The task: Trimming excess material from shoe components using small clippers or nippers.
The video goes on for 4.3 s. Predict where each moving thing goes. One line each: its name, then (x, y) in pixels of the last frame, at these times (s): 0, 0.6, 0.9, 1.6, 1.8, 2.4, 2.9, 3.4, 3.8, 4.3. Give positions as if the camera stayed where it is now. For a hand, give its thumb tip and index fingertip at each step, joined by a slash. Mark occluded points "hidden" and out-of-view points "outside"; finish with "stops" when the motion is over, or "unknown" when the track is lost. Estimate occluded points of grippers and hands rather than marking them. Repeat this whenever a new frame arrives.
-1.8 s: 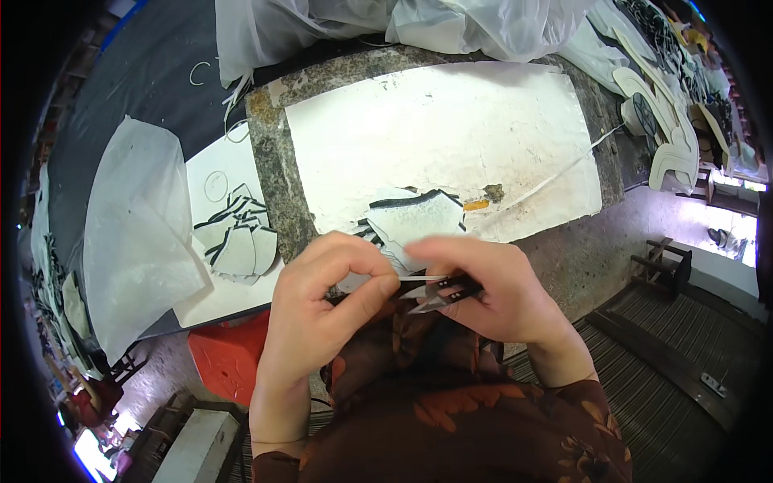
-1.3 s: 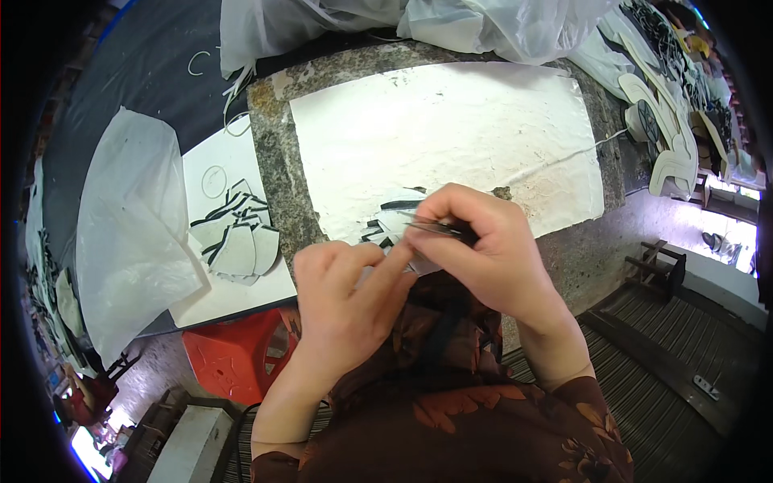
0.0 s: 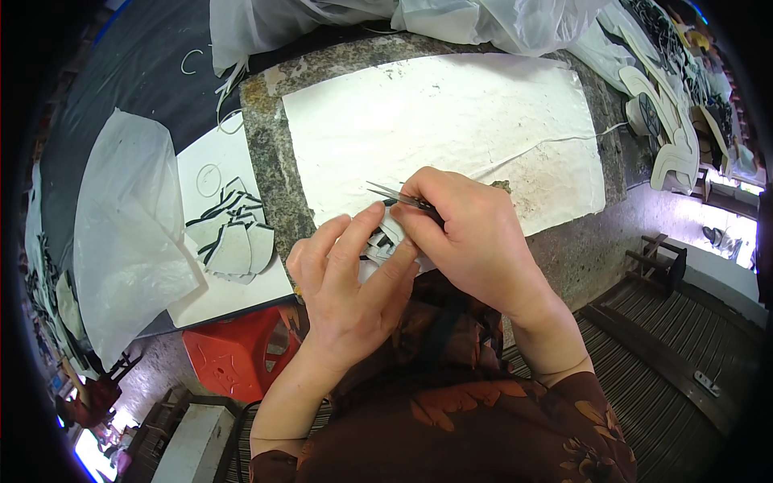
black thread snips: (411, 202) (407, 204) (404, 205) (426, 184) (433, 185) (461, 177) (460, 173) (458, 168) (477, 166) (523, 168)
pale shoe piece with black edge: (393, 227) (393, 227) (393, 227) (393, 227) (393, 227) (393, 227) (393, 227) (393, 227) (434, 221) (464, 218)
thin white tape: (525, 152) (527, 153) (525, 151) (535, 149) (536, 149) (547, 143) (547, 146) (559, 145) (570, 145) (628, 141)
left hand: (398, 264)/(404, 245) (397, 265)/(405, 244) (399, 264)/(405, 245) (397, 267)/(410, 241) (397, 267)/(410, 241) (395, 269)/(409, 243) (394, 269)/(408, 245) (396, 265)/(406, 247) (393, 257)/(376, 191) (404, 246)/(391, 167)
right hand: (403, 210)/(417, 208) (399, 213)/(415, 209) (399, 213)/(416, 207) (422, 191)/(435, 189) (429, 192)/(439, 190) (450, 189)/(452, 187) (448, 183)/(449, 189) (444, 184)/(445, 192) (449, 192)/(452, 183) (494, 191)/(492, 185)

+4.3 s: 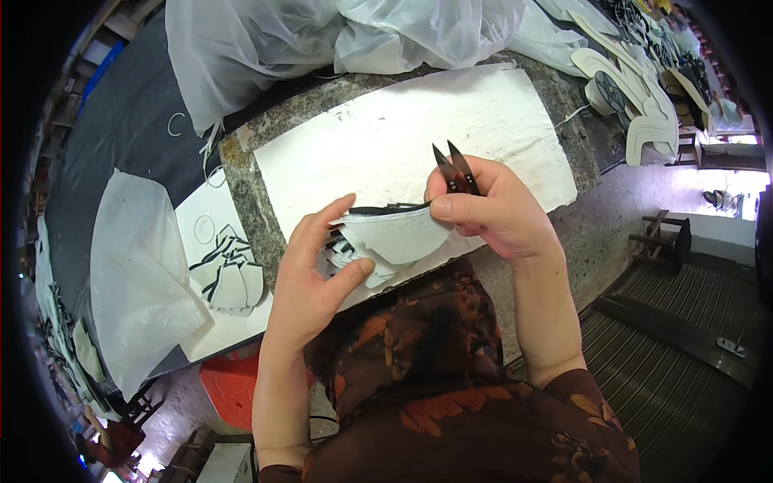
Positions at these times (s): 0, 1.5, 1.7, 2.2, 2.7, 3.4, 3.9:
black thread snips: (458, 176) (449, 238) (447, 264) (436, 255) (435, 250) stops
pale shoe piece with black edge: (399, 233) (413, 293) (396, 302) (391, 293) (404, 286) stops
thin white tape: (560, 123) (523, 174) (529, 169) (515, 174) (521, 164) stops
left hand: (370, 266)/(349, 198) (411, 296)/(411, 284) (403, 286)/(401, 289) (397, 272)/(400, 259) (412, 265)/(416, 241) stops
right hand: (432, 204)/(433, 199) (433, 270)/(424, 254) (457, 265)/(441, 259) (461, 248)/(428, 235) (439, 264)/(427, 238) (431, 261)/(426, 239) (429, 262)/(422, 238)

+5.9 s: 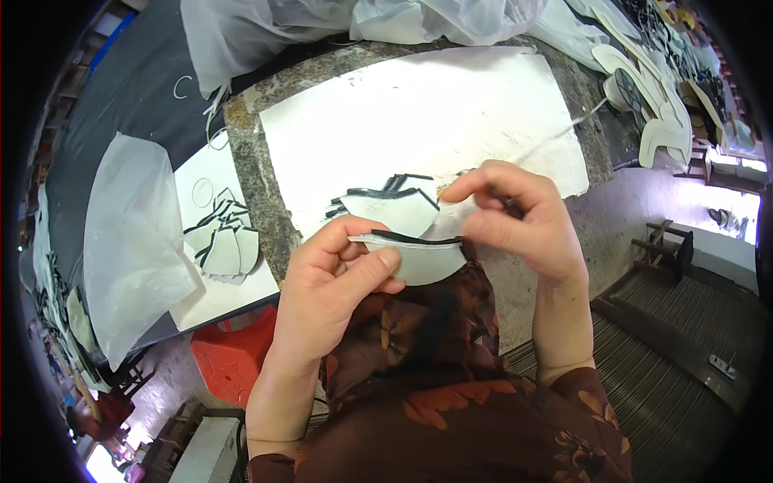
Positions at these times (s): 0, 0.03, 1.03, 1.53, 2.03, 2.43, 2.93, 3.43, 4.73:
black thread snips: (504, 202) (492, 210) (480, 216) (443, 302) (436, 328) (444, 320) (471, 250) (470, 195) (432, 220)
pale shoe piece with black edge: (417, 257) (417, 256) (385, 269) (226, 240) stops
thin white tape: (556, 135) (553, 135) (580, 120) (501, 186) (494, 191) (494, 192) (505, 166) (519, 150) (513, 152)
thick fanned stack of shoe pieces: (386, 209) (386, 209) (386, 209) (386, 209) (386, 209) (386, 209) (386, 209) (391, 217) (373, 157)
thin stack of shoe pieces: hidden hidden hidden hidden hidden hidden hidden (396, 186) (378, 229)
left hand: (389, 249)/(391, 227) (390, 248)/(392, 227) (319, 219)/(344, 220) (191, 260)/(165, 240) (399, 294)/(403, 289) (395, 298)/(397, 294) (359, 254)/(346, 240) (373, 252)/(362, 187) (349, 276)/(361, 223)
right hand: (457, 220)/(455, 208) (458, 223)/(456, 208) (444, 231)/(430, 222) (425, 302)/(403, 298) (421, 329)/(404, 326) (425, 321)/(403, 315) (429, 262)/(431, 250) (451, 203)/(442, 201) (412, 227)/(413, 218)

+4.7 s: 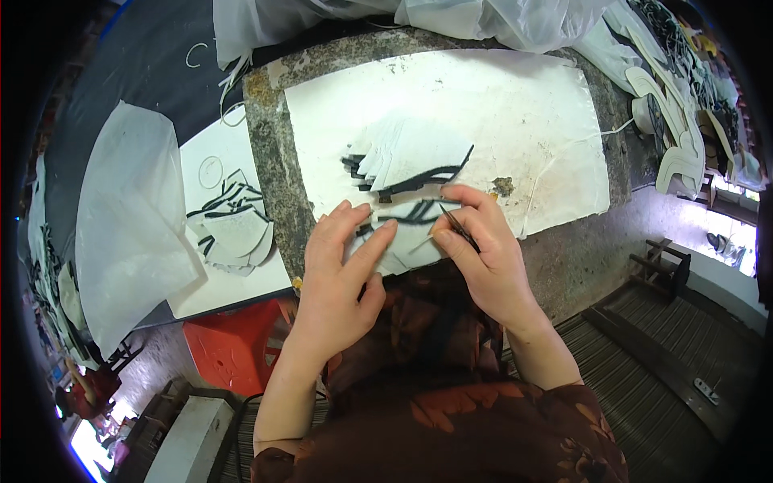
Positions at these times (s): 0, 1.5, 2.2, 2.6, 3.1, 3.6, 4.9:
black thread snips: (460, 228) (476, 219) (422, 236) (428, 248) (408, 256) (418, 229) (436, 218)
pale shoe piece with black edge: (237, 232) (239, 236) (324, 281) (396, 290) (389, 281) (388, 304) (374, 314)
thin white tape: (550, 169) (539, 165) (515, 159) (535, 171) (528, 174) (540, 173) (534, 168)
thin stack of shoe pieces: (405, 233) (377, 232) stops
left hand: (367, 277)/(386, 224) (223, 236)/(200, 235) (303, 269)/(285, 261) (349, 271)/(349, 253) (349, 265)/(345, 256) (359, 280)/(361, 266) (391, 292)/(389, 287)
right hand: (440, 233)/(441, 223) (461, 229)/(461, 232) (373, 268)/(366, 230) (392, 273)/(402, 269) (381, 268)/(395, 255) (380, 262)/(372, 247) (395, 243)/(396, 232)

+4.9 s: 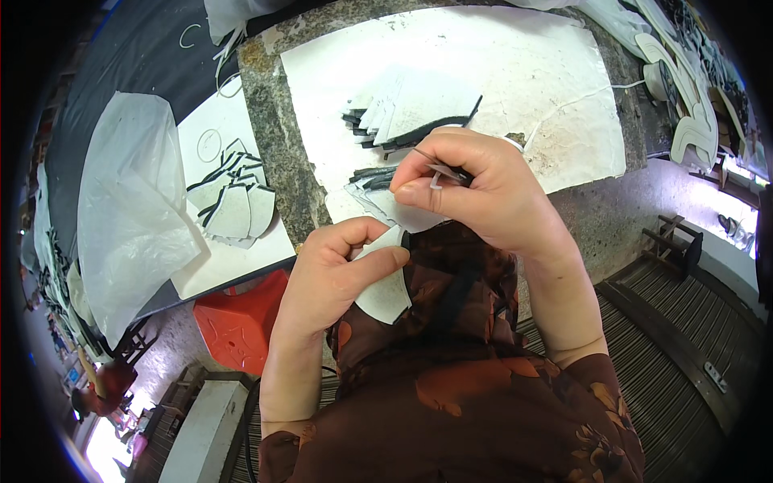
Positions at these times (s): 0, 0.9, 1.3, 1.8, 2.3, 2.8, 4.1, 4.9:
black thread snips: (446, 170) (426, 201) (441, 163) (417, 190) (423, 184) (417, 208) (467, 201) (475, 199)
pale shoe piece with black edge: (382, 278) (377, 281) (376, 272) (378, 266) (354, 232) (356, 233) (405, 223) (238, 212)
thin white tape: (550, 116) (545, 118) (555, 108) (554, 118) (547, 130) (538, 127) (560, 124) (552, 136)
left hand: (400, 254)/(398, 250) (398, 261)/(400, 242) (397, 250)/(393, 230) (398, 244)/(375, 210) (335, 204)/(334, 198) (330, 200)/(346, 190) (379, 222)/(383, 218) (196, 208)/(178, 192)
right hand: (402, 198)/(403, 187) (409, 223)/(406, 206) (405, 185)/(410, 200) (386, 217)/(396, 221) (383, 205)/(385, 211) (389, 237)/(397, 232) (424, 192)/(419, 173) (433, 208)/(425, 159)

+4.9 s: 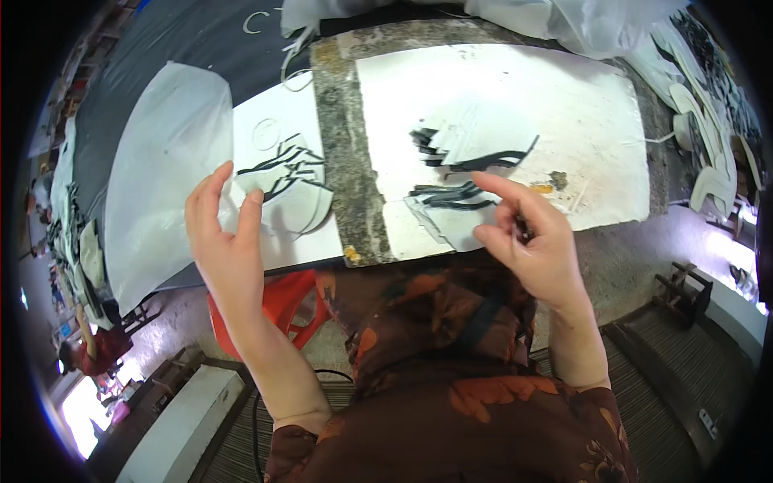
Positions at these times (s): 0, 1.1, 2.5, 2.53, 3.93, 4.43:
black thread snips: (519, 227) (514, 247) (472, 214) (473, 214) (479, 217) (491, 217)
thin white tape: (592, 179) (590, 164) (577, 159) stops
left hand: (248, 192)/(231, 172) (452, 288)/(470, 281) (431, 256)/(443, 235) (431, 255)/(443, 234) (435, 241)/(440, 216) (431, 239)/(443, 213)
right hand: (480, 230)/(480, 184) (482, 271)/(476, 258) (452, 214)/(461, 205) (452, 214)/(461, 205) (469, 213)/(471, 201) (482, 219)/(486, 206)

